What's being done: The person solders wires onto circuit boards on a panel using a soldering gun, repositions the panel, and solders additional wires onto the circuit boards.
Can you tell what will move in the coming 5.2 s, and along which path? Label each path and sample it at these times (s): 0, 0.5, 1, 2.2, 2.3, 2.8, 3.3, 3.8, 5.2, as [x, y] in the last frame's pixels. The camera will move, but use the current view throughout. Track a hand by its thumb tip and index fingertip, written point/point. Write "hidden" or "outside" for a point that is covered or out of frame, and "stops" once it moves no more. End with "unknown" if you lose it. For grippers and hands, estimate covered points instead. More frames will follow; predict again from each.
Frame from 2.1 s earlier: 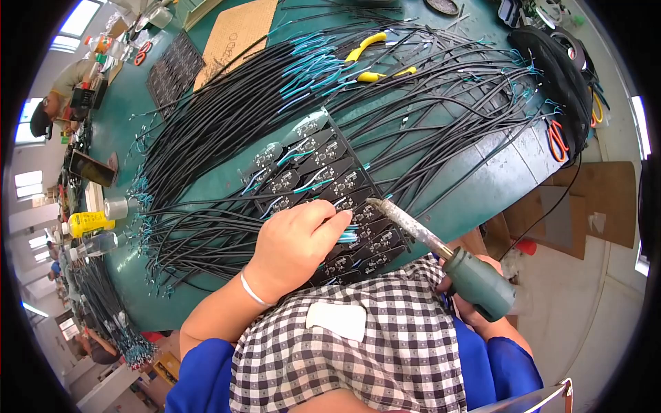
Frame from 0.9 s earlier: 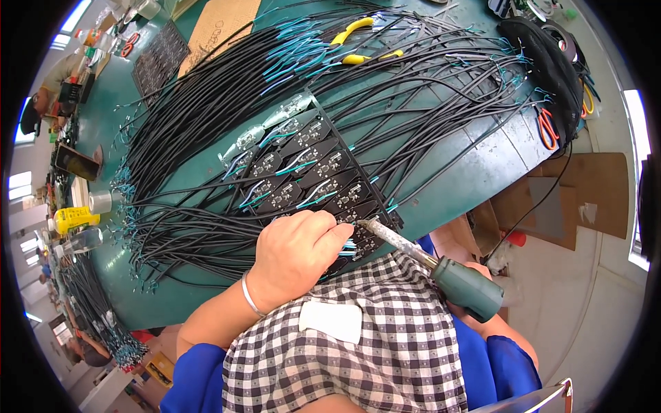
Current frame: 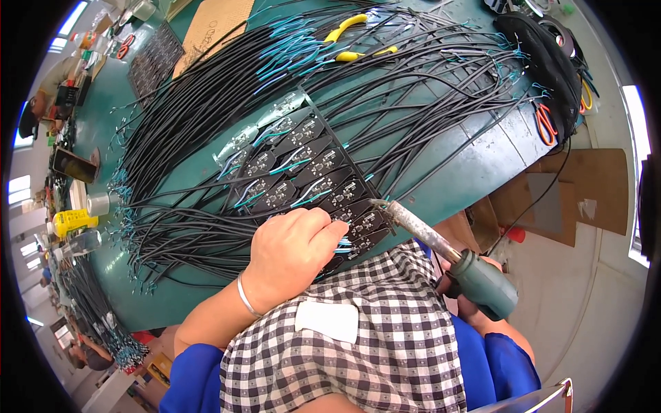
green soldering gun: [471, 275] [462, 271] [450, 268] [466, 263] [466, 264] [475, 275] [463, 289] [454, 286] [462, 281]
small bunch of black wires with blue tips: [284, 245] [283, 242] [285, 241] [283, 239] [284, 238] [204, 351] [309, 270] [307, 267] [296, 272]
left hand: [323, 249]/[340, 229] [326, 241]/[339, 222] [330, 244]/[337, 219] [330, 239]/[337, 216] [321, 239]/[336, 217] [215, 281]/[220, 290] [346, 271]/[356, 256] [343, 266]/[359, 253] [337, 270]/[348, 258]
right hand: [449, 295]/[450, 268] [442, 295]/[450, 264] [434, 289]/[432, 270] [442, 281]/[439, 267] [448, 282]/[443, 267] [452, 294]/[447, 284] [444, 306]/[448, 286] [437, 303]/[440, 284] [443, 299]/[451, 270]

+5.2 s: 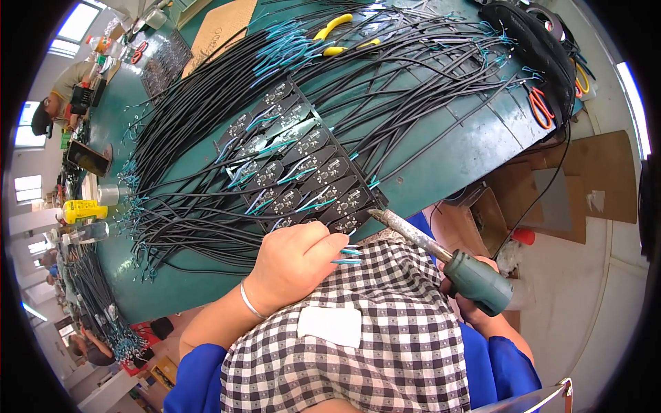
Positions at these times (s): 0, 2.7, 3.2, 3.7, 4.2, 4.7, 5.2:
green soldering gun: [467, 274] [515, 211] [521, 153] [575, 213] [577, 240] [548, 212] [522, 200]
black circuit board panel with wires attached: [299, 163] [299, 163] [299, 163] [236, 202] [283, 235] [296, 189] [326, 260]
left hand: [331, 256]/[341, 240] [190, 7]/[188, 2] [335, 175]/[369, 133] [239, 199]/[237, 156] [134, 223]/[142, 187] [239, 175]/[246, 173] [247, 236]/[233, 205]
right hand: [447, 293]/[455, 262] [505, 240]/[484, 213] [506, 196]/[491, 170] [565, 231]/[558, 201] [566, 255]/[563, 223] [538, 237]/[529, 193] [518, 226]/[501, 197]

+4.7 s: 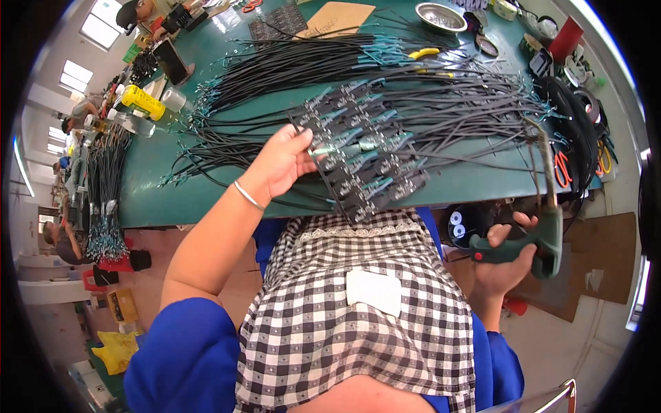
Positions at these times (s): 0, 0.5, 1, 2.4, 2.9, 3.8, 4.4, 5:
green soldering gun: [547, 229] [528, 217] [543, 192] [534, 192] [540, 200] [538, 199] [471, 146] [485, 186]
black circuit board panel with wires attached: [357, 151] [383, 184] stops
bunch of black wires with blue tips: hidden hidden [349, 58] outside [187, 35] [83, 72] [323, 190] [332, 176]
left hand: [312, 128]/[317, 130] [301, 172]/[297, 147] [353, 70]/[362, 60] outside outside unknown
right hand: [537, 248]/[534, 213] [521, 237]/[511, 213] [540, 213]/[528, 188] [539, 211]/[525, 191] [537, 215]/[525, 193] [534, 212]/[522, 190] [477, 176]/[446, 150] [476, 219]/[453, 167]

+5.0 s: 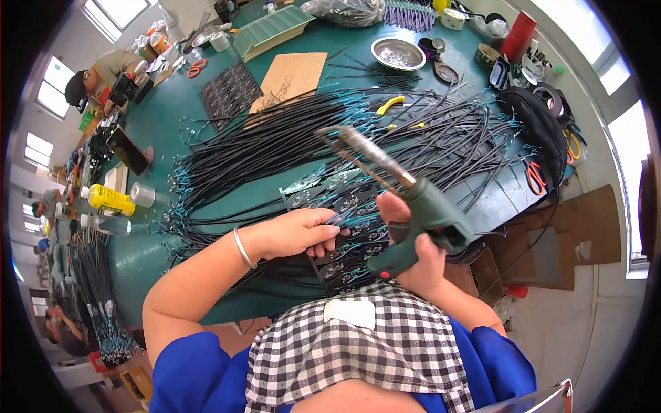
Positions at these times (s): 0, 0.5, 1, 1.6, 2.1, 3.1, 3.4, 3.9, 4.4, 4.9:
green soldering gun: [427, 204] [443, 191] [414, 195] [400, 198] [398, 203] [396, 224] [411, 212] [524, 166] [581, 150] [421, 188]
bunch of black wires with blue tips: [294, 229] [296, 233] [303, 244] [304, 250] [299, 246] [306, 248] [307, 242] [160, 221] [230, 225] [232, 214]
left hand: [336, 229]/[344, 237] [339, 236]/[337, 236] [345, 241]/[347, 243] [348, 252]/[350, 245] [344, 242]/[343, 240] [351, 232]/[361, 241] [361, 239]/[367, 236] [153, 146]/[138, 138] [280, 213]/[285, 200] [281, 202]/[284, 193]
right hand: [423, 237]/[395, 194] [444, 220]/[411, 202] [376, 239]/[388, 204] [372, 239]/[375, 235] [367, 251]/[376, 220] [368, 260]/[370, 219] [379, 250]/[383, 206] [501, 208]/[497, 193] [569, 192]/[570, 153] [412, 224]/[403, 198]

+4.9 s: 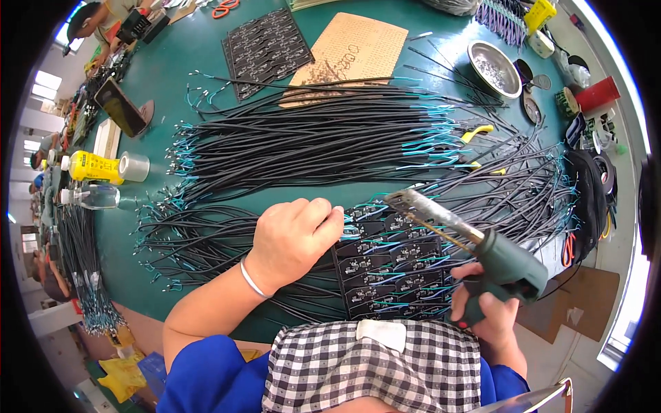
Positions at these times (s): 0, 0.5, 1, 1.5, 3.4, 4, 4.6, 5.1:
green soldering gun: [500, 257] [496, 256] [483, 276] [469, 282] [458, 284] [471, 271] [456, 270] [451, 272]
bunch of black wires with blue tips: [263, 229] [264, 233] [276, 236] stops
left hand: [331, 222]/[340, 214] [328, 233]/[338, 224] [343, 237]/[344, 228] [348, 228]/[340, 222] [348, 241]/[344, 231] [349, 241]/[341, 233] [352, 227]/[340, 224] [353, 229]/[341, 225]
right hand: [484, 300]/[474, 254] [477, 296]/[463, 256] [467, 310]/[454, 271] [445, 317]/[442, 293] [445, 321]/[441, 300] [458, 306]/[458, 262] [450, 306]/[442, 279] [436, 311]/[436, 289]

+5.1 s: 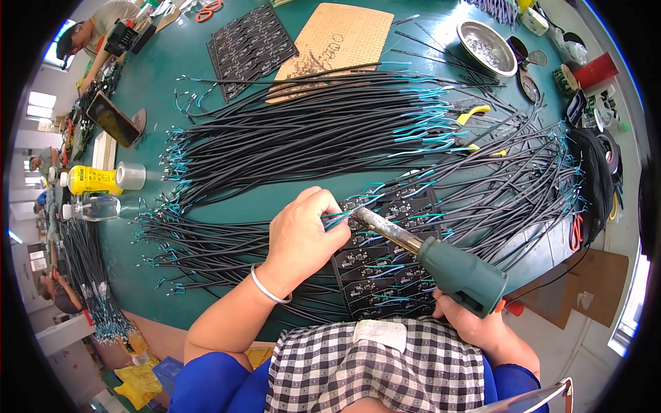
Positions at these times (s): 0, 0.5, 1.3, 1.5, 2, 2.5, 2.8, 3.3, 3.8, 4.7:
green soldering gun: [449, 265] [476, 265] [472, 271] [455, 268] [451, 269] [495, 264] [500, 272] [481, 302] [472, 307] [454, 304]
bunch of black wires with blue tips: [268, 236] [268, 238] [259, 241] [261, 239] [261, 238] [260, 239] [259, 241] [272, 264] stops
left hand: [343, 224]/[330, 221] [342, 224]/[330, 220] [326, 236]/[341, 224] [328, 237]/[341, 223] [329, 238]/[342, 222] [328, 238]/[341, 222] [318, 241]/[340, 220] [340, 266]/[351, 254] [341, 270]/[355, 258] [337, 267]/[352, 253]
right hand: [435, 306]/[435, 284] [460, 303]/[451, 265] [457, 309]/[455, 269] [441, 309]/[440, 282] [435, 311]/[434, 283] [467, 300]/[470, 258] [474, 306]/[477, 264] [458, 330]/[450, 314] [448, 332]/[447, 315] [439, 325]/[437, 307]

